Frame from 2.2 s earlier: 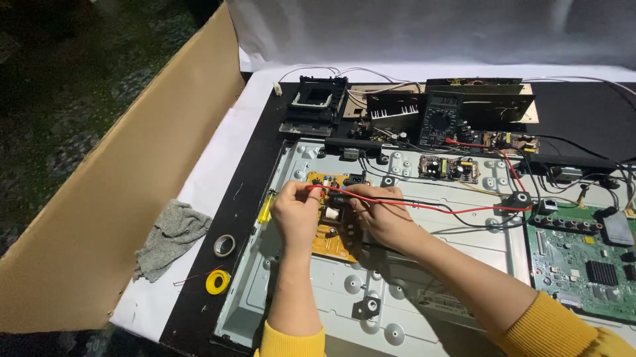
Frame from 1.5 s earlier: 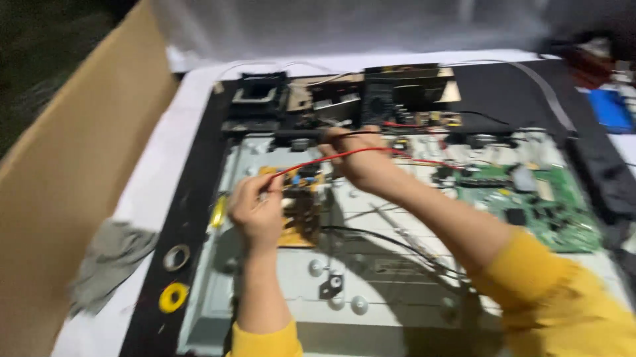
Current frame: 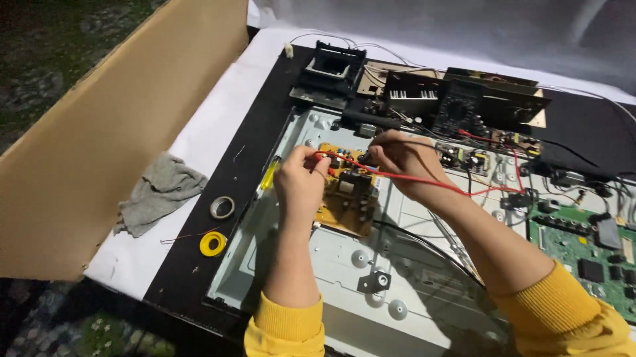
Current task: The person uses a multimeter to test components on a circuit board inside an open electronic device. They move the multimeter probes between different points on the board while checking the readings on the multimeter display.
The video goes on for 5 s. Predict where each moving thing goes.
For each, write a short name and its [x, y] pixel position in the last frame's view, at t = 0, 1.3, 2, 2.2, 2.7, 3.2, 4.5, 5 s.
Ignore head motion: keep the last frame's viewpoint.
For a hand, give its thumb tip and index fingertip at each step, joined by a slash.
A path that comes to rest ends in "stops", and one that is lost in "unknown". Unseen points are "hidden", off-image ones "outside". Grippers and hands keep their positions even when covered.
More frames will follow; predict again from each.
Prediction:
red multimeter probe: [320, 159] [330, 160] [331, 163] [331, 164] [333, 164] [346, 163] stops
black multimeter probe: [370, 152] [363, 164] [354, 170] [353, 169] [354, 169] [454, 110] [476, 112] [455, 119]
left hand: [326, 161]/[318, 159] [336, 165]/[332, 152] [334, 165]/[333, 157] [337, 166]/[334, 159] [336, 167]/[335, 160] [352, 165]/[350, 159] stops
right hand: [371, 152]/[367, 147] [368, 163]/[360, 160] [358, 174]/[353, 170] [354, 176]/[352, 173] [358, 176]/[355, 174] [449, 111]/[448, 109] [478, 113]/[473, 110] [455, 124]/[451, 126]

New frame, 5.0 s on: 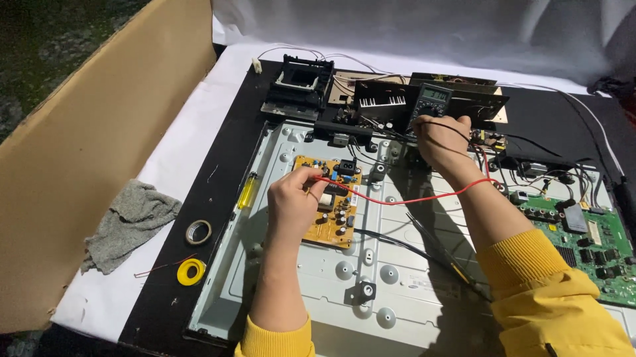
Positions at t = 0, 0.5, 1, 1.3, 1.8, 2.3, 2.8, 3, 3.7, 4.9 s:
red multimeter probe: [316, 178] [292, 175] [295, 179] [298, 180] [294, 171] [295, 170] [280, 167] [282, 170] [290, 168] [294, 176]
black multimeter probe: [421, 123] [338, 156] [327, 186] [328, 186] [329, 170] [324, 172] [314, 154] [311, 160] [323, 163] [322, 187]
left hand: [324, 183]/[322, 173] [300, 178]/[293, 170] [302, 183]/[296, 180] [302, 183]/[298, 179] [298, 174]/[294, 167] [300, 175]/[296, 167] [288, 172]/[283, 166] [288, 173]/[284, 168] [296, 172]/[292, 170] [299, 179]/[297, 171]
right hand: [422, 128]/[419, 130] [350, 150]/[343, 148] [331, 188]/[324, 183] [329, 189]/[324, 184] [332, 173]/[324, 167] [330, 175]/[321, 170] [318, 153]/[310, 151] [315, 160]/[308, 159] [320, 165]/[317, 165] [324, 190]/[324, 187]

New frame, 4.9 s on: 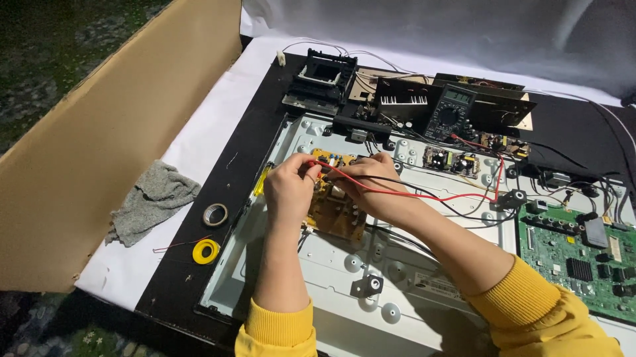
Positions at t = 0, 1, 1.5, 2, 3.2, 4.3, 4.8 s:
black multimeter probe: [338, 178] [336, 179] [336, 180] [335, 180] [333, 186] [330, 188] [328, 190]
left hand: [317, 169]/[315, 161] [320, 169]/[316, 164] [321, 170]/[316, 164] [319, 168]/[315, 165] [319, 171]/[314, 172] [316, 172]/[311, 174] [313, 174]/[307, 174]
right hand: [340, 182]/[340, 179] [339, 184]/[335, 180] [338, 186]/[335, 180] [335, 184]/[334, 181] [333, 191]/[332, 186] stops

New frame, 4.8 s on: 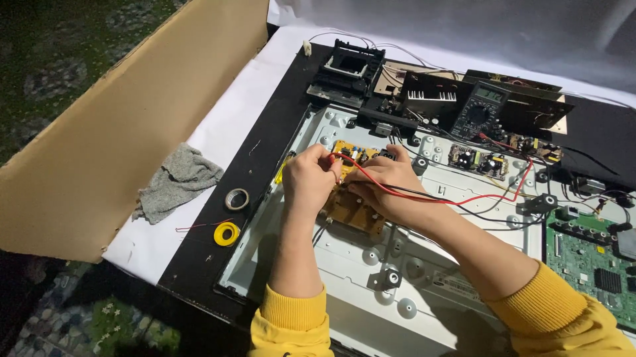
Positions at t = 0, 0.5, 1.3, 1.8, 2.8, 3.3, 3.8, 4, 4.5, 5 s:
black multimeter probe: [351, 181] [353, 183] [355, 181] [356, 185] [361, 168] [360, 170] [358, 173] [355, 179] [348, 186] [347, 186]
right hand: [354, 185]/[351, 180] [354, 187]/[353, 182] [355, 185]/[355, 181] [353, 191]/[353, 185] [358, 171]/[360, 169] [356, 173]/[357, 169] [356, 175]/[357, 172] [353, 177]/[358, 180] [349, 180]/[356, 182] [349, 175]/[348, 176]

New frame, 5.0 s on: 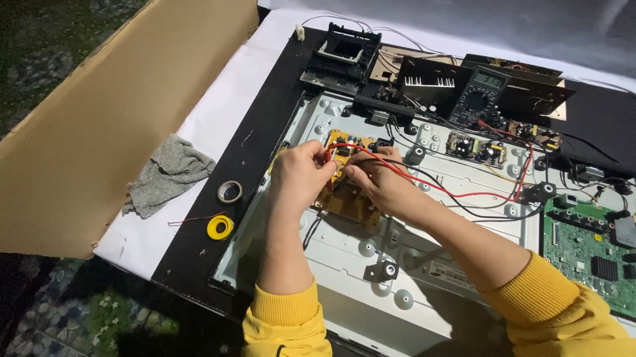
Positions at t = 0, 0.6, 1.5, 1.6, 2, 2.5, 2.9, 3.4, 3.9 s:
right hand: [344, 165]/[344, 167] [342, 178]/[346, 175] [342, 177]/[343, 175] [342, 176]/[345, 174] [338, 184]/[339, 180] [338, 184]/[351, 190] [340, 183]/[339, 177] stops

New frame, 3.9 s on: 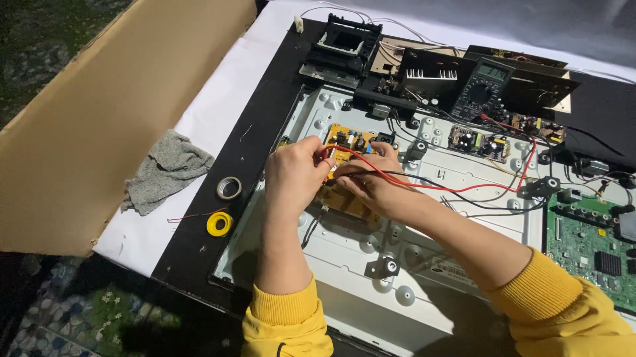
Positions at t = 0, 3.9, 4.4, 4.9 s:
red multimeter probe: [325, 155] hidden hidden [308, 160]
black multimeter probe: [340, 177] [321, 178] [342, 183] [342, 187]
right hand: [339, 178]/[338, 173] [339, 168]/[337, 151] [344, 195]/[330, 186] [341, 197]/[329, 189]

